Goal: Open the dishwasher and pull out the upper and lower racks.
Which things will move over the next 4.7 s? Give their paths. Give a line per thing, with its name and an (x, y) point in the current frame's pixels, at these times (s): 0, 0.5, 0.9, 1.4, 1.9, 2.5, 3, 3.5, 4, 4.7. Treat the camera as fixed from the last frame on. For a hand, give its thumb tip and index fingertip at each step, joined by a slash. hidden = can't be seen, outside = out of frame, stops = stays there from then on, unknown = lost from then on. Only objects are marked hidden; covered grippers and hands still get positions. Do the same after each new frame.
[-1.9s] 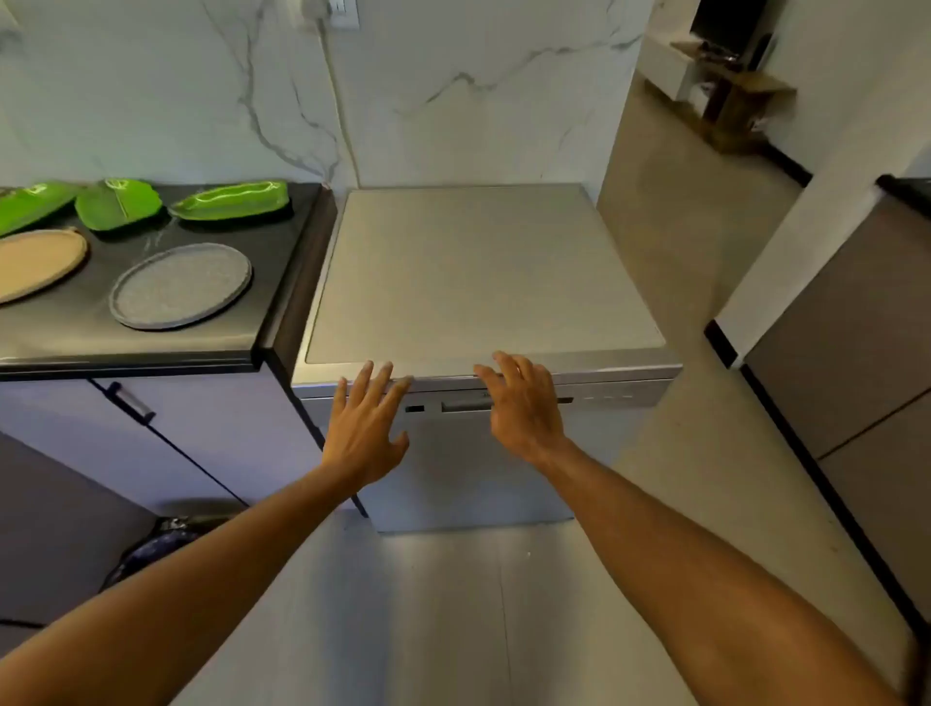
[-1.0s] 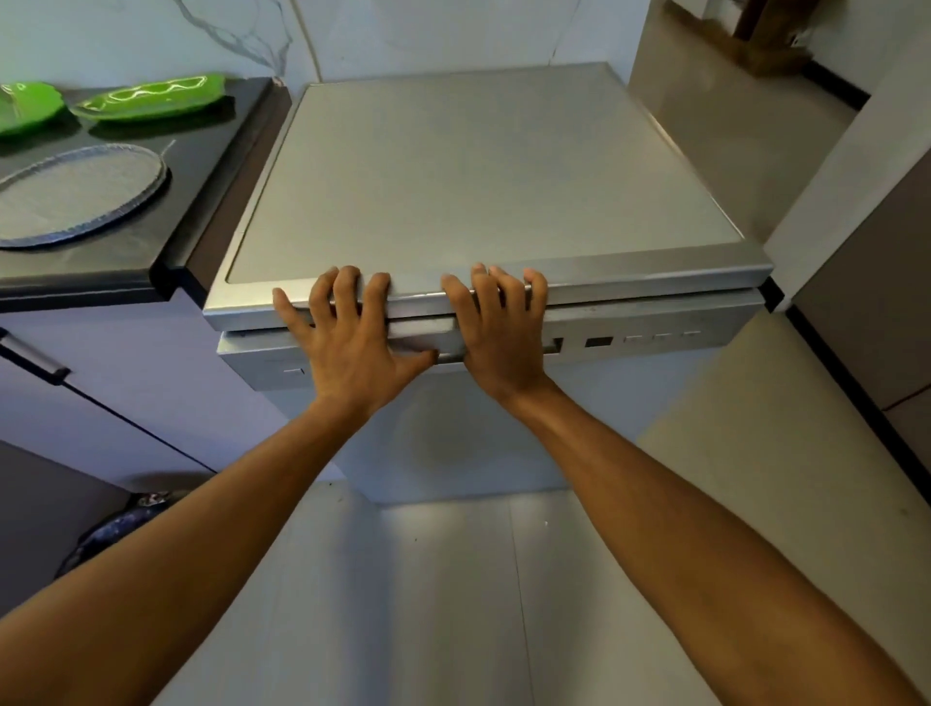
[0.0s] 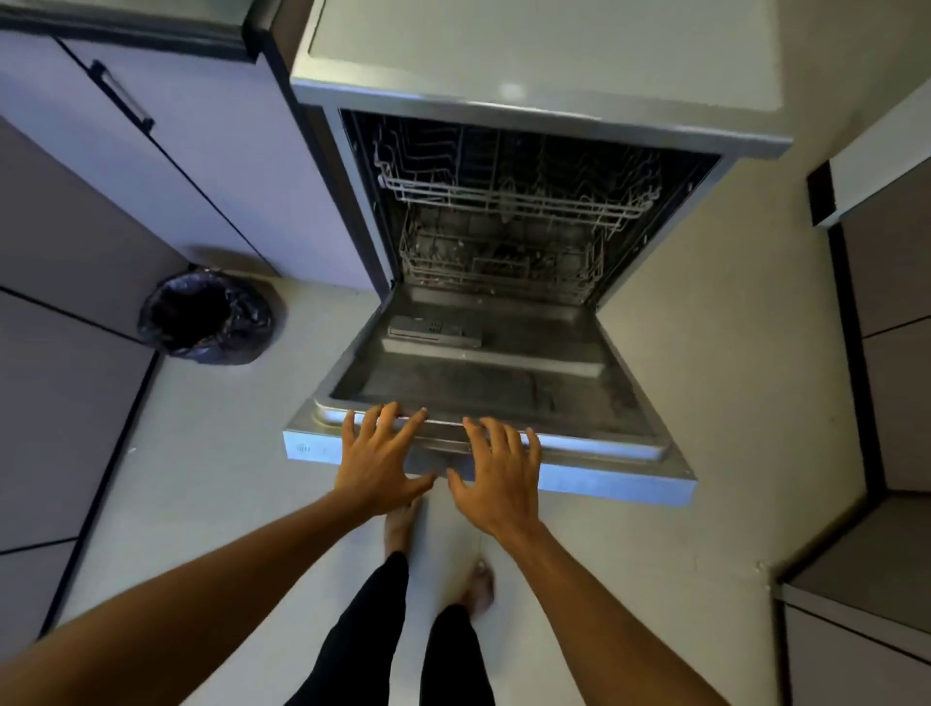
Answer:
silver dishwasher door: (492, 381) (488, 410) (491, 411) (488, 402) (481, 414) stops
lower wire dishwasher rack: (502, 255) (502, 255) (502, 255) (502, 255) (502, 255) (502, 255) (505, 249) (500, 276) (494, 325) (491, 368)
left hand: (439, 481)/(421, 417) (427, 529)/(426, 502) (423, 538)/(430, 519) (424, 544)/(429, 515) (437, 424)/(440, 414) (472, 282)/(479, 240) (483, 305)/(489, 266) (474, 360)/(480, 325) (468, 445)/(467, 409) (465, 498)/(461, 461)
right hand: (448, 473)/(470, 426) (446, 525)/(462, 502) (444, 545)/(459, 518) (442, 548)/(462, 511) (486, 437)/(488, 433) (492, 297)/(498, 254) (483, 303)/(498, 263) (478, 364)/(490, 323) (470, 456)/(479, 408) (469, 516)/(474, 461)

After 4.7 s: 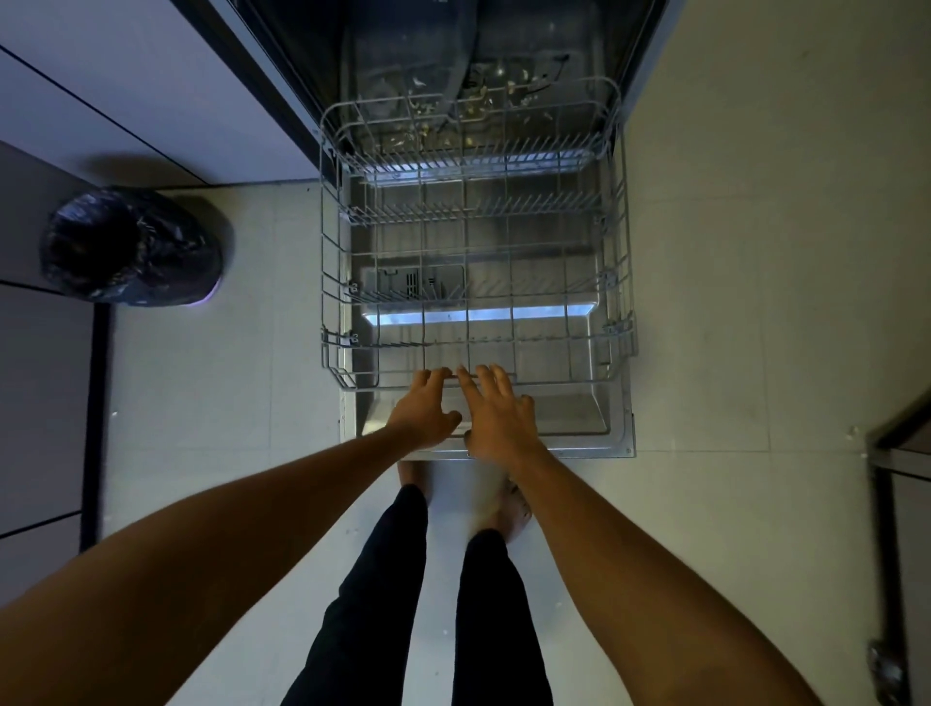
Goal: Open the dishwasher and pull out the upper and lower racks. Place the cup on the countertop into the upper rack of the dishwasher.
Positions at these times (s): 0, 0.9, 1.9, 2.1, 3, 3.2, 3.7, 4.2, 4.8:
lower wire dishwasher rack: (477, 245) (461, 257) stops
upper wire dishwasher rack: hidden outside outside outside (452, 125) (450, 116) (459, 138) stops
left hand: (459, 413)/(448, 367) outside (397, 16)/(374, 85) (396, 85)/(377, 143) (403, 336)/(399, 358) (397, 335)/(401, 351) outside/(45, 327) outside outside
right hand: (468, 435)/(464, 365) outside (451, 25)/(479, 44) (453, 99)/(475, 109) (471, 349)/(488, 346) (471, 344)/(485, 343) (219, 321)/(218, 320) outside outside

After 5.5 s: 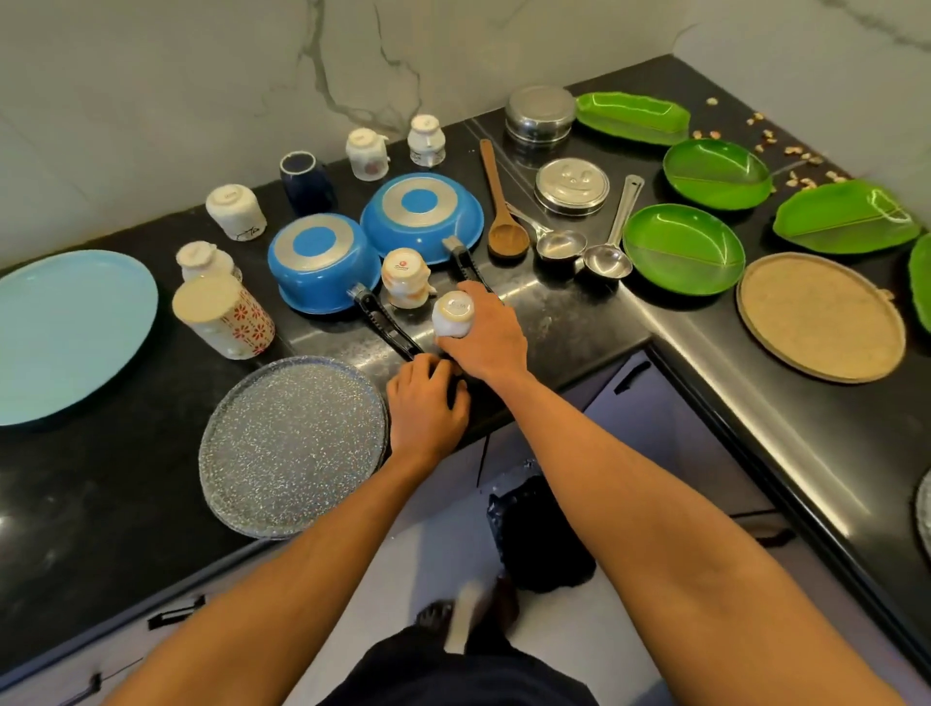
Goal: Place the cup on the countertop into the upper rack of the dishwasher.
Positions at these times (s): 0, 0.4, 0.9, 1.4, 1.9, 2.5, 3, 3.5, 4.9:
small white cup: (454, 314) (563, 398) outside outside outside outside outside stops
left hand: (458, 384)/(449, 381) (468, 389)/(461, 385) (605, 604)/(601, 592) outside outside outside outside outside (452, 390)/(438, 377)
right hand: (438, 337)/(457, 290) (531, 415)/(579, 374) outside outside outside outside outside outside (394, 304)/(414, 257)

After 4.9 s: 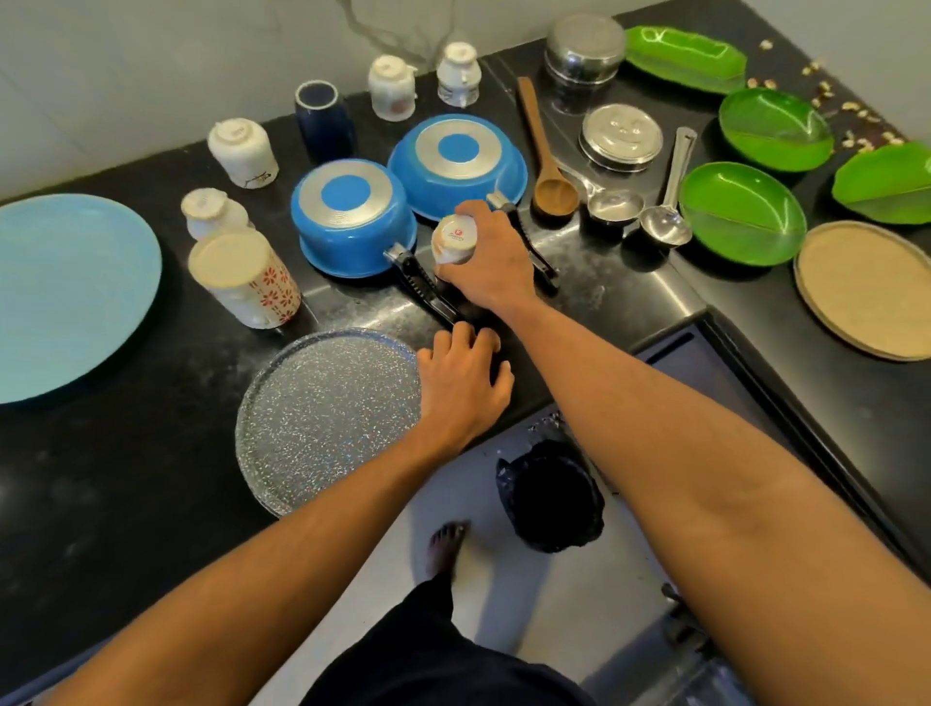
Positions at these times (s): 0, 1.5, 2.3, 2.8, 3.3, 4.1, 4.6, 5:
small white cup with orange pattern: (454, 240) outside outside outside stops
left hand: (503, 366)/(485, 352) outside outside outside outside (495, 459)/(505, 454) (347, 349)/(352, 333) (209, 364)/(207, 354)
right hand: (437, 269)/(459, 216) outside outside outside outside (575, 459)/(573, 440) (383, 265)/(376, 248) (220, 311)/(216, 201)

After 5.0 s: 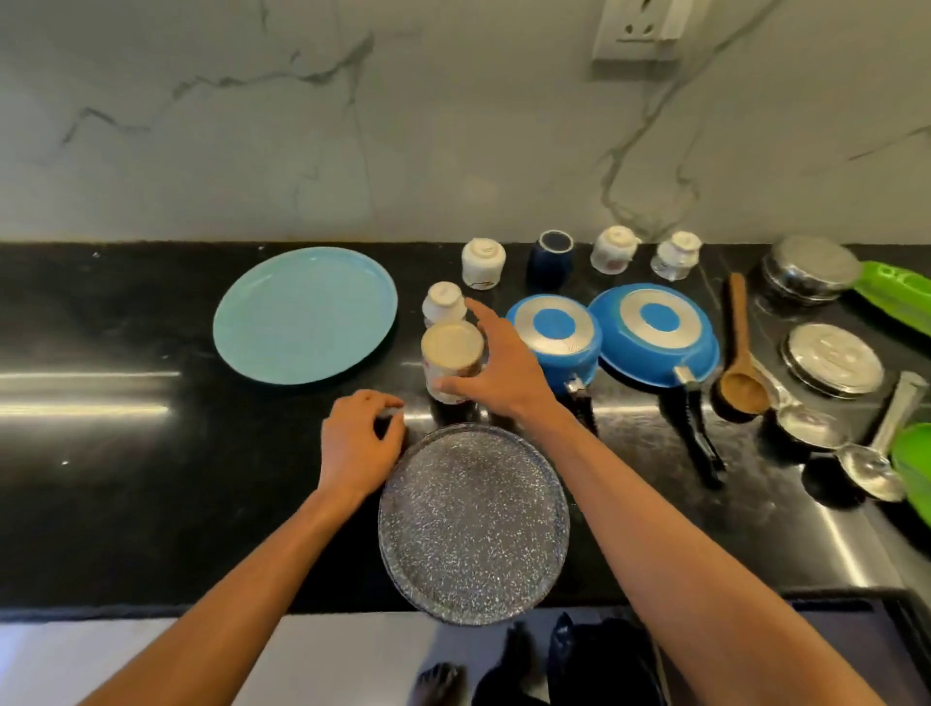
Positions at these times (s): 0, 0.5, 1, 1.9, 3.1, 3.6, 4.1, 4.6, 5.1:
tall cream mug with red flowers: (452, 360) (460, 364) (670, 508) outside outside outside outside stops
left hand: (401, 415)/(401, 405) (393, 429)/(391, 408) (564, 510)/(578, 512) outside outside outside outside outside (316, 472)/(325, 458)
right hand: (435, 384)/(469, 302) (440, 390)/(469, 321) (624, 529)/(711, 468) unknown

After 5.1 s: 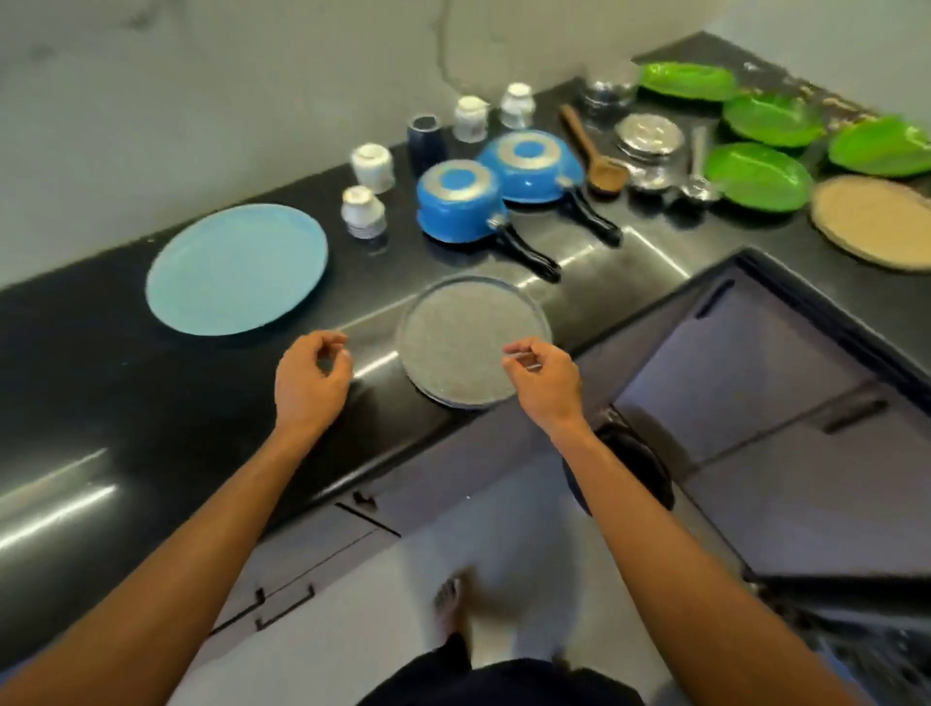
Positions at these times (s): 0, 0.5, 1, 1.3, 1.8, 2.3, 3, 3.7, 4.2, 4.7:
small white footed cup: (364, 213) (364, 213) (362, 209) (363, 214) (390, 237) (550, 343) outside outside outside outside
left hand: (344, 355)/(344, 343) (347, 321)/(342, 312) (350, 307)/(341, 299) (349, 307)/(337, 298) (349, 311)/(341, 304) (420, 339)/(427, 332) outside/(780, 703) outside outside outside
right hand: (507, 363)/(504, 357) (364, 255)/(382, 207) (349, 232)/(371, 188) (348, 237)/(365, 197) (373, 269)/(393, 223) (517, 369)/(558, 324) outside outside outside outside

